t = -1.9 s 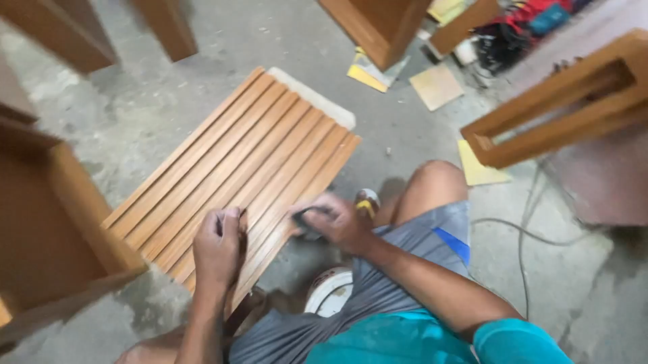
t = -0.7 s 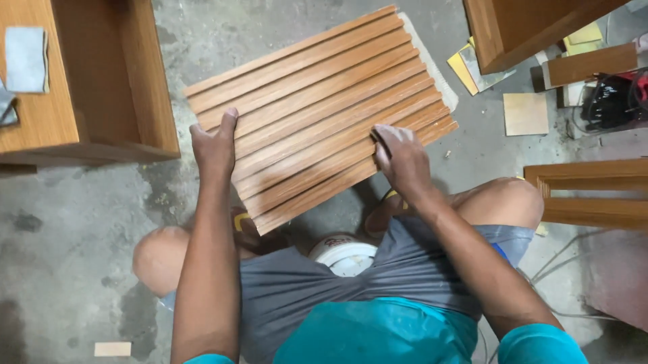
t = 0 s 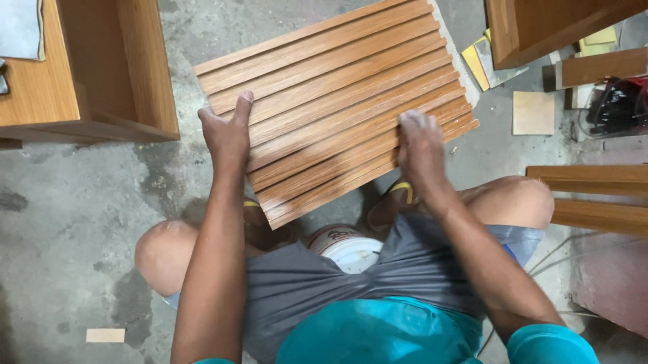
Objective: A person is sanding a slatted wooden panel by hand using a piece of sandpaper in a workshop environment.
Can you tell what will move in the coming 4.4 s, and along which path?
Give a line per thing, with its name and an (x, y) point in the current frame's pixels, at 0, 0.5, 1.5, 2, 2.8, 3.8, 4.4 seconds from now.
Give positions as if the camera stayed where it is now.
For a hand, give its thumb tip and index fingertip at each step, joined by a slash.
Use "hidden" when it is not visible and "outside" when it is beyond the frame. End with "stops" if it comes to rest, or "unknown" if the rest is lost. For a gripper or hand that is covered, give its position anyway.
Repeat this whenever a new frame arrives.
folded gray sandpaper: (404, 121) (310, 157) (383, 134) (316, 159) (263, 191) (366, 141) (257, 191)
right hand: (403, 132)/(399, 123) (317, 185)/(304, 164) (385, 151)/(377, 138) (317, 177)/(306, 163) (267, 209)/(258, 195) (364, 155)/(358, 140) (258, 210)/(249, 201)

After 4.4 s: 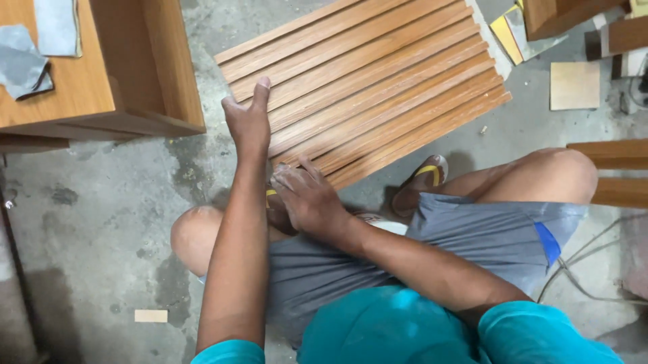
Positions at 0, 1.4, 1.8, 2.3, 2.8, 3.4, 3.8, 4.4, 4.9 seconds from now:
folded gray sandpaper: (279, 174) (413, 129) (446, 112) (471, 98) (487, 88) (428, 121) (413, 131) (315, 184) (292, 195)
right hand: (281, 192)/(272, 184) (419, 154)/(404, 128) (448, 139)/(439, 115) (467, 111)/(459, 99) (480, 102)/(477, 88) (431, 147)/(419, 120) (420, 148)/(405, 130) (327, 211)/(306, 189) (315, 216)/(288, 199)

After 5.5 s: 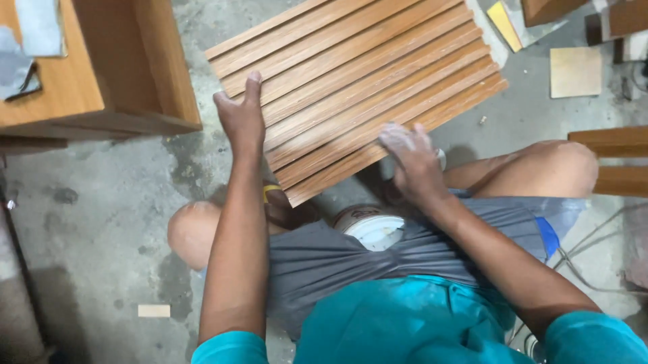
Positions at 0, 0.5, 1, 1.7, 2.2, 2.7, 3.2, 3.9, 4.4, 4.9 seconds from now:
slatted wooden panel: (356, 80) (357, 75) (356, 78) (351, 72) (351, 78) (345, 74) (341, 78) (349, 78) stops
folded gray sandpaper: (390, 135) (403, 124) (505, 72) (466, 113) (384, 140) (301, 185) (338, 159) (324, 165) (343, 158) (351, 149)
left hand: (259, 76)/(233, 91) (260, 78)/(236, 93) (268, 73)/(235, 87) (368, 198)/(350, 146) (244, 85)/(201, 84) (253, 90)/(227, 97) (248, 90)/(241, 97) (250, 88)/(234, 92) (249, 91)/(223, 96) (254, 88)/(233, 94)
right hand: (398, 152)/(379, 135) (405, 144)/(392, 124) (500, 92)/(494, 71) (470, 113)/(472, 93) (387, 146)/(377, 134) (306, 194)/(294, 186) (348, 167)/(331, 163) (325, 185)/(312, 173) (345, 171)/(336, 163) (343, 162)/(336, 154)

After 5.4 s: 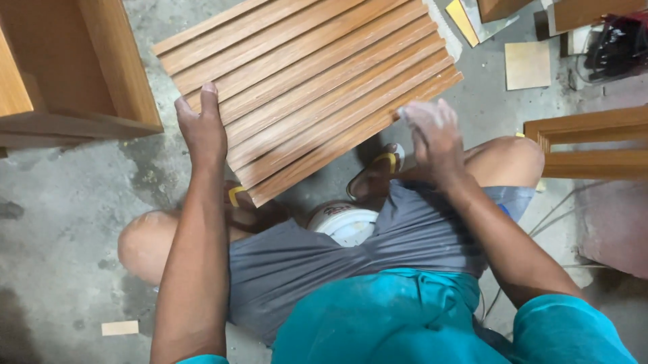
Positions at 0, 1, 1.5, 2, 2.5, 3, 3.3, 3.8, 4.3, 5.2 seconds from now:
folded gray sandpaper: (409, 113) (388, 134) (359, 146) (431, 102) (456, 88) (464, 84) (356, 148) (342, 157) (311, 176) (289, 190)
left hand: (210, 86)/(193, 94) (208, 86)/(189, 92) (213, 85)/(199, 94) (218, 79)/(196, 91) (222, 66)/(187, 85) (222, 72)/(185, 92) (215, 73)/(185, 84) (204, 86)/(178, 93) (208, 84)/(203, 92) (206, 87)/(202, 97)
right hand: (411, 123)/(404, 111) (390, 141)/(379, 133) (364, 157)/(346, 152) (427, 113)/(422, 106) (455, 97)/(448, 91) (461, 95)/(456, 87) (356, 161)/(344, 153) (344, 174)/(330, 161) (323, 187)/(298, 179) (300, 201)/(279, 194)

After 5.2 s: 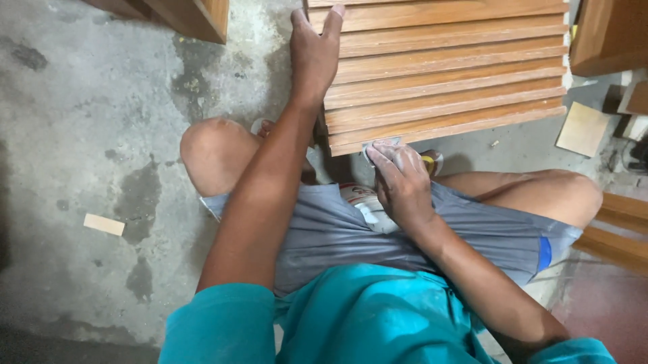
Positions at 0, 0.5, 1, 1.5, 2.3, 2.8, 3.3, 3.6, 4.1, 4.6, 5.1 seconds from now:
slatted wooden panel: (435, 45) (438, 44) (435, 42) (435, 45) (439, 41) (411, 47) (412, 43) (433, 38) (442, 41) stops
folded gray sandpaper: (379, 150) (318, 165) (357, 167) (586, 126) (605, 55) (548, 10) (570, 5) outside (557, 3) (507, 17) (459, 18)
left hand: (336, 7)/(317, 18) (341, 6)/(316, 6) (344, 3)/(309, 3) (353, 11)/(318, 19) outside/(325, 20) (315, 9)/(308, 37) (327, 3)/(314, 7) outside/(329, 9) outside/(334, 8) outside outside/(319, 7)
right hand: (383, 165)/(368, 150) (318, 182)/(302, 172) (349, 180)/(346, 173) (595, 120)/(603, 110) (594, 57)/(594, 45) (532, 29)/(533, 12) (556, 22)/(554, 7) (564, 11)/(558, 3) (546, 15)/(541, 4) (492, 28)/(493, 17) (445, 34)/(443, 15)

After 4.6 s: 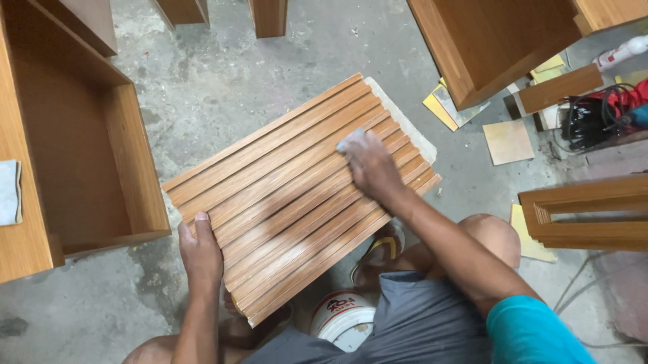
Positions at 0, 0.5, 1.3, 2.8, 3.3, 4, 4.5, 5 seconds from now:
folded gray sandpaper: (350, 142) (311, 166) (366, 130) (312, 163) (315, 158) (304, 167) (335, 149) (285, 180)
left hand: (204, 211)/(198, 215) (200, 219)/(196, 220) (197, 216)/(195, 217) (197, 216)/(194, 217) (191, 214)/(194, 213) (189, 213)/(192, 213) (194, 212)/(194, 211) (195, 212)/(195, 211)
right hand: (345, 153)/(341, 146) (308, 179)/(298, 170) (364, 139)/(360, 133) (309, 176)/(301, 168) (311, 173)/(307, 165) (302, 179)/(295, 174) (333, 162)/(328, 156) (282, 200)/(274, 193)

